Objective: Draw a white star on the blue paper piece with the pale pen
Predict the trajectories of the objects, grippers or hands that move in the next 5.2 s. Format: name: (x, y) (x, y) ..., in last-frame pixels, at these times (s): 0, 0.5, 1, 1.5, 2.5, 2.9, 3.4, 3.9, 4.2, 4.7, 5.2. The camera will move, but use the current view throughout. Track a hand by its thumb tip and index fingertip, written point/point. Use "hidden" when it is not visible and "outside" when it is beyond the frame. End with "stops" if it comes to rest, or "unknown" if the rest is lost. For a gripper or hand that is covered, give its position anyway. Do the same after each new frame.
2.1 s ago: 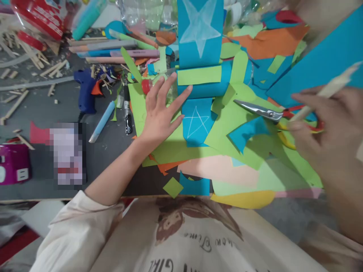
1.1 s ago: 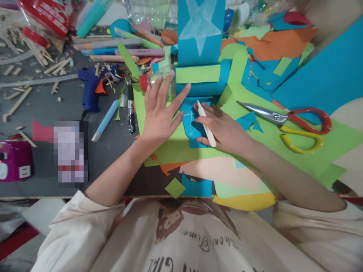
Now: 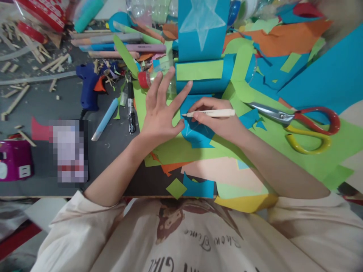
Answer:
pale cream marker pen: (209, 114) (209, 117) (226, 129) (237, 134) (224, 111) (221, 116) (223, 113) stops
right hand: (188, 114)/(189, 118) (191, 119)/(193, 123) (206, 130)/(207, 134) (216, 135)/(215, 140) (209, 109)/(204, 108) (203, 117)/(201, 115) (208, 112)/(203, 110) (204, 116)/(202, 115) (206, 114)/(202, 113) (208, 112)/(203, 111) (208, 112)/(204, 112)

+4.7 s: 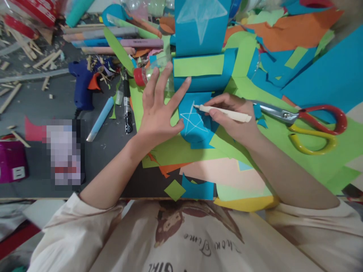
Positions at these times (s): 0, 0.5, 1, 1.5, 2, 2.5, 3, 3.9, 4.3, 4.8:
pale cream marker pen: (223, 113) (224, 113) (224, 113) (224, 113) (225, 113) (228, 114) (227, 113) (231, 112) (211, 121) (208, 122)
right hand: (208, 111)/(203, 110) (208, 111)/(203, 111) (208, 112)/(204, 112) (209, 111)/(204, 111) (209, 112)/(204, 112) (210, 112)/(207, 115) (211, 112)/(209, 114) (213, 108)/(210, 113) (196, 122)/(196, 122) (193, 123)/(192, 123)

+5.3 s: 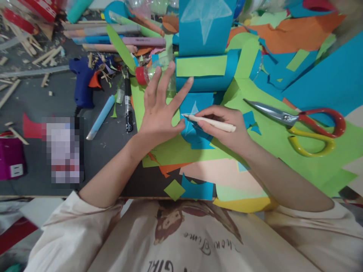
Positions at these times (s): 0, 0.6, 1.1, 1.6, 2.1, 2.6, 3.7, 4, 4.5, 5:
pale cream marker pen: (210, 122) (211, 121) (212, 123) (213, 123) (214, 123) (214, 122) (218, 120) (218, 123) (219, 121) (228, 129)
right hand: (196, 122)/(194, 123) (197, 122)/(196, 122) (197, 122)/(195, 124) (198, 122)/(197, 124) (198, 123)/(198, 124) (197, 122)/(199, 124) (200, 119)/(203, 120) (199, 120)/(201, 124) (200, 118)/(203, 121) (210, 126)/(211, 125)

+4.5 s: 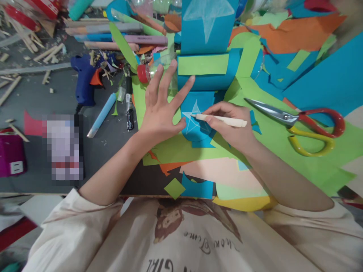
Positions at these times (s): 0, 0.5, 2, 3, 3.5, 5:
pale cream marker pen: (220, 119) (229, 128) (223, 128) (228, 129) (224, 131) (225, 132)
left hand: (186, 115)/(195, 80) (191, 120)/(196, 83) stops
right hand: (201, 116)/(204, 120) (211, 124)/(212, 124) (205, 126)/(208, 128) (208, 125)/(212, 130) (206, 129)/(209, 133) (209, 130)/(210, 134)

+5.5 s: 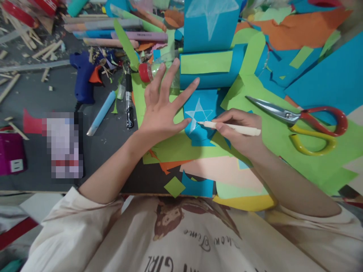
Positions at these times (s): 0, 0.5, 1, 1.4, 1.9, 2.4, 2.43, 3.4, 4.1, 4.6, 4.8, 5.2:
pale cream marker pen: (230, 128) (226, 130) (228, 129) (223, 132) (224, 134) (231, 127) (230, 127) (230, 129) (231, 128) (229, 128) (235, 127) (241, 113)
right hand: (211, 124)/(212, 129) (211, 128)/(211, 133) (210, 125)/(212, 132) (206, 131)/(206, 135) (205, 132)/(206, 137) (212, 123)/(213, 128) (212, 124)/(213, 128) (210, 125)/(213, 132) (211, 124)/(215, 130) (209, 125)/(212, 131) (214, 124)/(215, 128) (220, 112)/(216, 110)

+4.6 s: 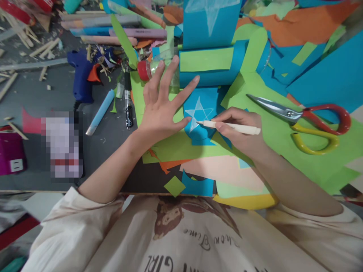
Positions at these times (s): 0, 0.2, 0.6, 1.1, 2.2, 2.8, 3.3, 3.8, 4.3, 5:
pale cream marker pen: (229, 127) (235, 125) (242, 112) (225, 118) (229, 117) (241, 114) (227, 116) (229, 119) stops
right hand: (209, 124)/(212, 130) (214, 123)/(215, 127) (220, 111)/(216, 109) (202, 115)/(205, 117) (206, 114)/(207, 117) (224, 104)/(215, 120) (206, 115)/(208, 117) (207, 118)/(208, 122) stops

